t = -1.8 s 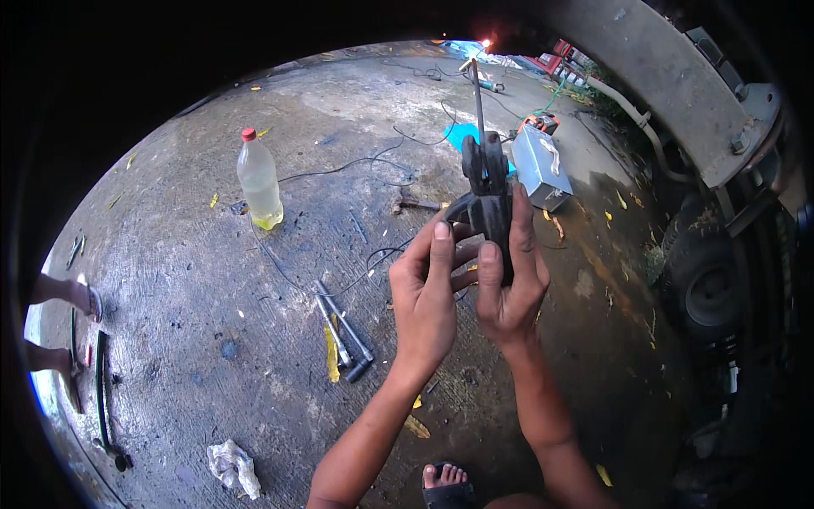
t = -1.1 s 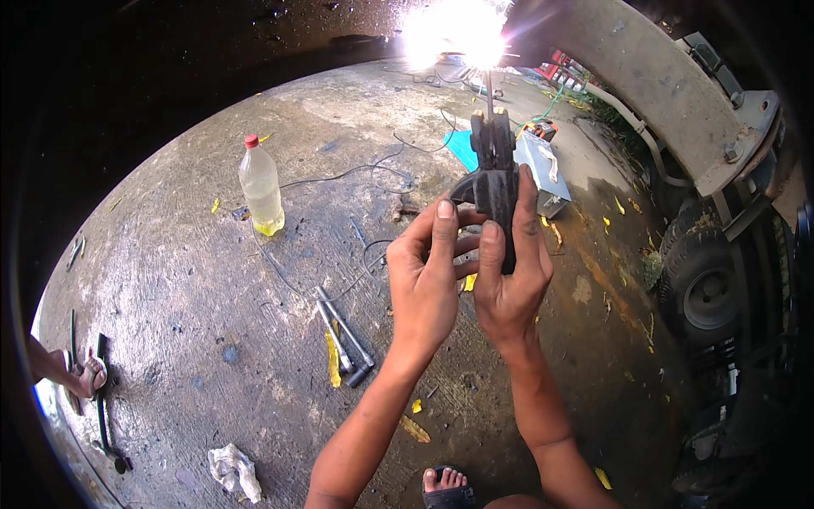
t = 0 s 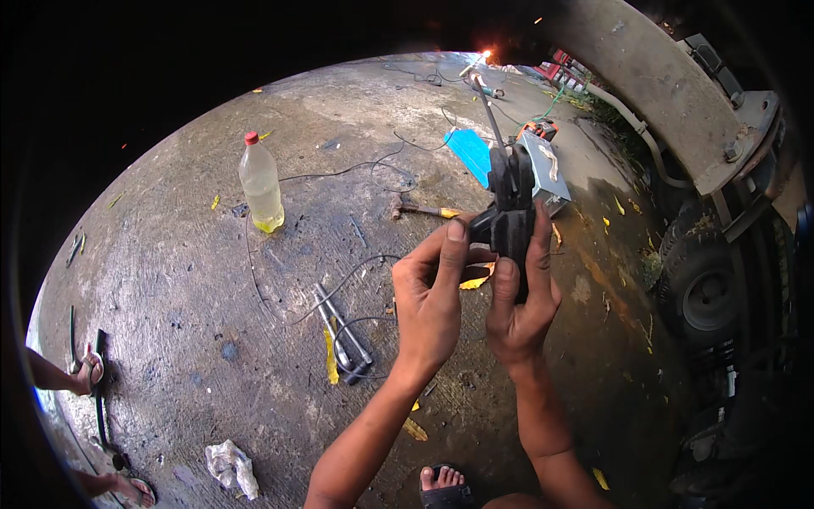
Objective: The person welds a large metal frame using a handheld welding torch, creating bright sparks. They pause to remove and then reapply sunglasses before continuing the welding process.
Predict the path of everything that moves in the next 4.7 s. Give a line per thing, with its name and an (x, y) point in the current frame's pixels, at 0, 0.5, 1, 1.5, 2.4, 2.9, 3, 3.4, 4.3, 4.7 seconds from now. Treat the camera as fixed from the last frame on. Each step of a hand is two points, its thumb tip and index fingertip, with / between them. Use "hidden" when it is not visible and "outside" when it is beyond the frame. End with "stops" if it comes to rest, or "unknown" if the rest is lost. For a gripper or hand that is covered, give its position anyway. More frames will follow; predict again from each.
black welding electrode holder: (511, 214) (514, 178) (515, 176) (514, 180) (508, 182) (509, 174) (509, 173) (508, 174) (513, 189) (510, 185)
left hand: (455, 225)/(482, 221) (473, 200)/(488, 197) (476, 192)/(488, 190) (476, 192)/(482, 188) (466, 202)/(483, 205) (466, 193)/(482, 196) (467, 193)/(481, 189) (467, 190)/(481, 190) (471, 207)/(484, 211) (466, 207)/(474, 200)
right hand: (507, 259)/(544, 202) (508, 219)/(540, 168) (508, 214)/(545, 160) (502, 218)/(529, 172) (500, 222)/(533, 169) (501, 214)/(533, 163) (500, 214)/(533, 163) (500, 213)/(532, 163) (506, 226)/(539, 177) (502, 223)/(533, 173)

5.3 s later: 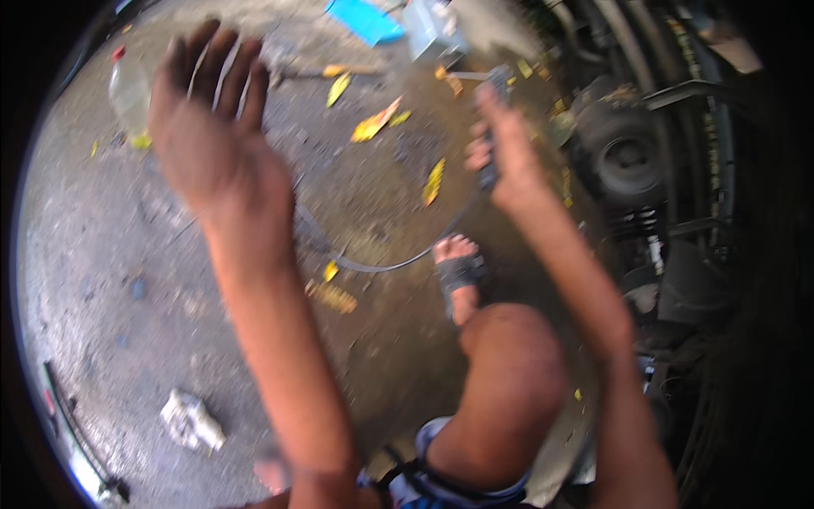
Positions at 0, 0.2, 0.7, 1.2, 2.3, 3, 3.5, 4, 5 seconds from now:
black welding electrode holder: (493, 117) (465, 127) (470, 99) (461, 58) outside (385, 23) (381, 52) (394, 35) (415, 3)
left hand: (170, 57)/(208, 32) (257, 65)/(287, 56) (479, 54)/(468, 57) (698, 117)/(636, 92) (650, 74)/(638, 47) outside outside outside unknown
right hand: (481, 92)/(486, 111) (452, 113)/(455, 125) (480, 81)/(463, 101) (462, 69)/(449, 55) (436, 8)/outside (424, 46)/(370, 20) (416, 52)/(359, 61) (433, 45)/(373, 40) (451, 18)/(395, 3)

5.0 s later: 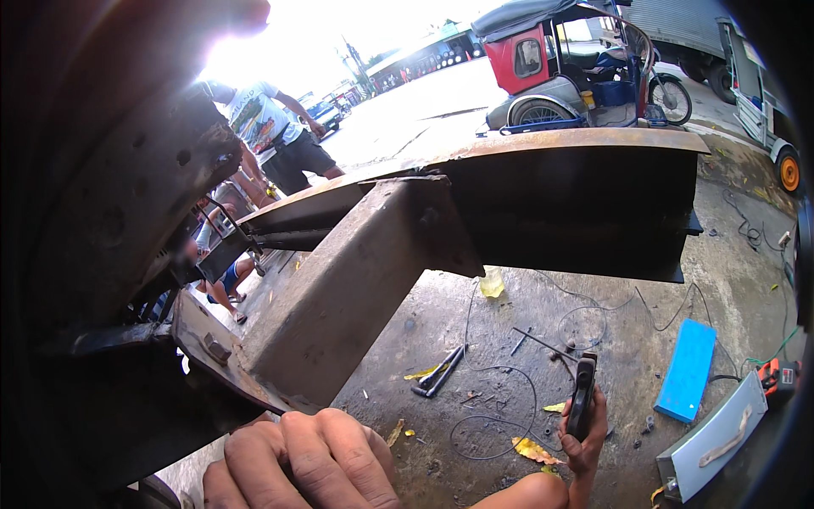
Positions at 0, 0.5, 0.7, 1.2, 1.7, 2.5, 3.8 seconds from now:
black welding electrode holder: (582, 397) (585, 391) (589, 383) (588, 392) (511, 441) (520, 256) hidden
left hand: outside outside outside/(158, 500) outside (373, 491)/(405, 473) (342, 425)/(353, 428) (359, 431)/(370, 428)
right hand: (562, 437)/(593, 384) (563, 436)/(599, 375) (560, 439)/(598, 363) (563, 440)/(599, 373) (522, 443)/(507, 437) (536, 246)/(531, 248) (615, 454)/(617, 441)

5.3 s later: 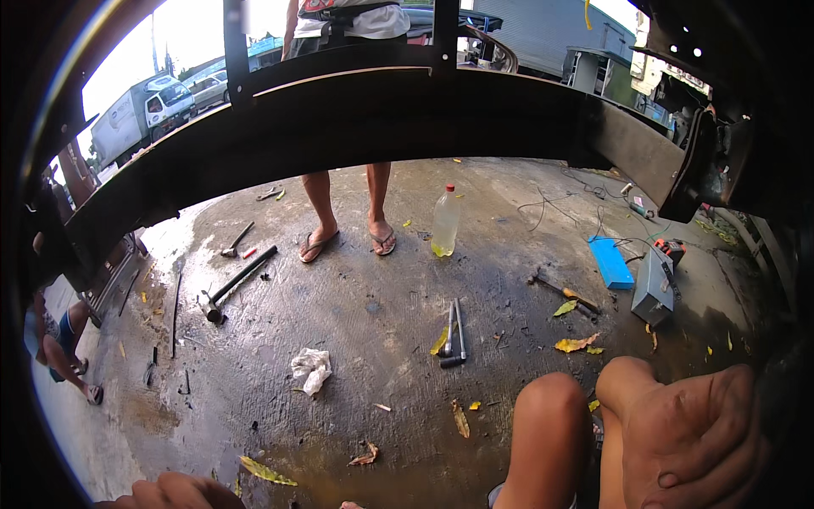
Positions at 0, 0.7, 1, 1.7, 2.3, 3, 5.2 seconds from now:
black sunglasses: hidden (384, 388) (408, 386) (422, 407) (435, 403) (309, 374) (99, 400)

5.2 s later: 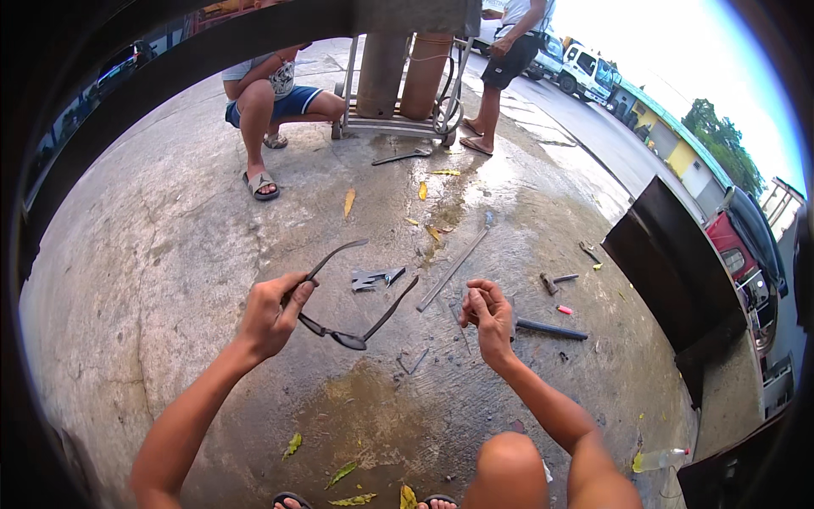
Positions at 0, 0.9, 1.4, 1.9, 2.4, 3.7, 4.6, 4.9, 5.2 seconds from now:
black sunglasses: (328, 332) (381, 296) (381, 310) (379, 311) (376, 319) (386, 318) (385, 316) (394, 319) (437, 367)
left hand: (308, 290)/(308, 286) (361, 241)/(370, 246) (370, 261)/(379, 259) (368, 263)/(376, 261) (366, 272)/(374, 271) (376, 268)/(384, 267) (371, 265)/(380, 265) (384, 275)/(392, 277) (436, 325)/(441, 327)
right hand: (473, 292)/(468, 286) (581, 405)/(608, 367) (574, 394)/(565, 393) (488, 436)/(486, 399) (677, 390)/(618, 394) (632, 374)/(548, 417) (586, 388)/(512, 426) (508, 386)/(483, 418) (508, 468)/(508, 458)

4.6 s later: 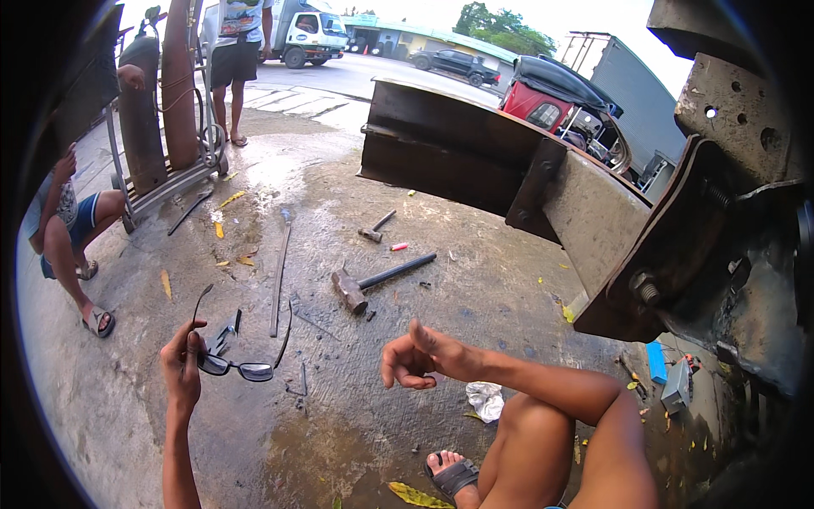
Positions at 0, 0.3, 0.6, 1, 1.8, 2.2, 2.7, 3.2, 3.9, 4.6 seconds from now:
black welding electrode holder: hidden hidden hidden hidden hidden hidden hidden (679, 390) (708, 379) (734, 356)
black sunglasses: (235, 366) (250, 362) (313, 376) (356, 432) (620, 418) (640, 400) (669, 414) (684, 391) (706, 385) (735, 350)
left hand: (194, 332)/(203, 327) (215, 332)/(224, 328) (284, 343)/(291, 341) (347, 396)/(354, 390) (615, 408)/(611, 406) (646, 373)/(639, 372) (671, 401)/(669, 397) (683, 384)/(685, 376) (705, 371)/(701, 369) (733, 346)/(729, 343)
right hand: (420, 314)/(391, 387) (351, 359)/(367, 395) (431, 419)/(428, 409) (613, 456)/(620, 453) (675, 444)/(677, 442) (701, 431)/(705, 437) (677, 423)/(676, 427) (687, 387)/(681, 394) (709, 376)/(716, 368) (737, 359)/(728, 350)

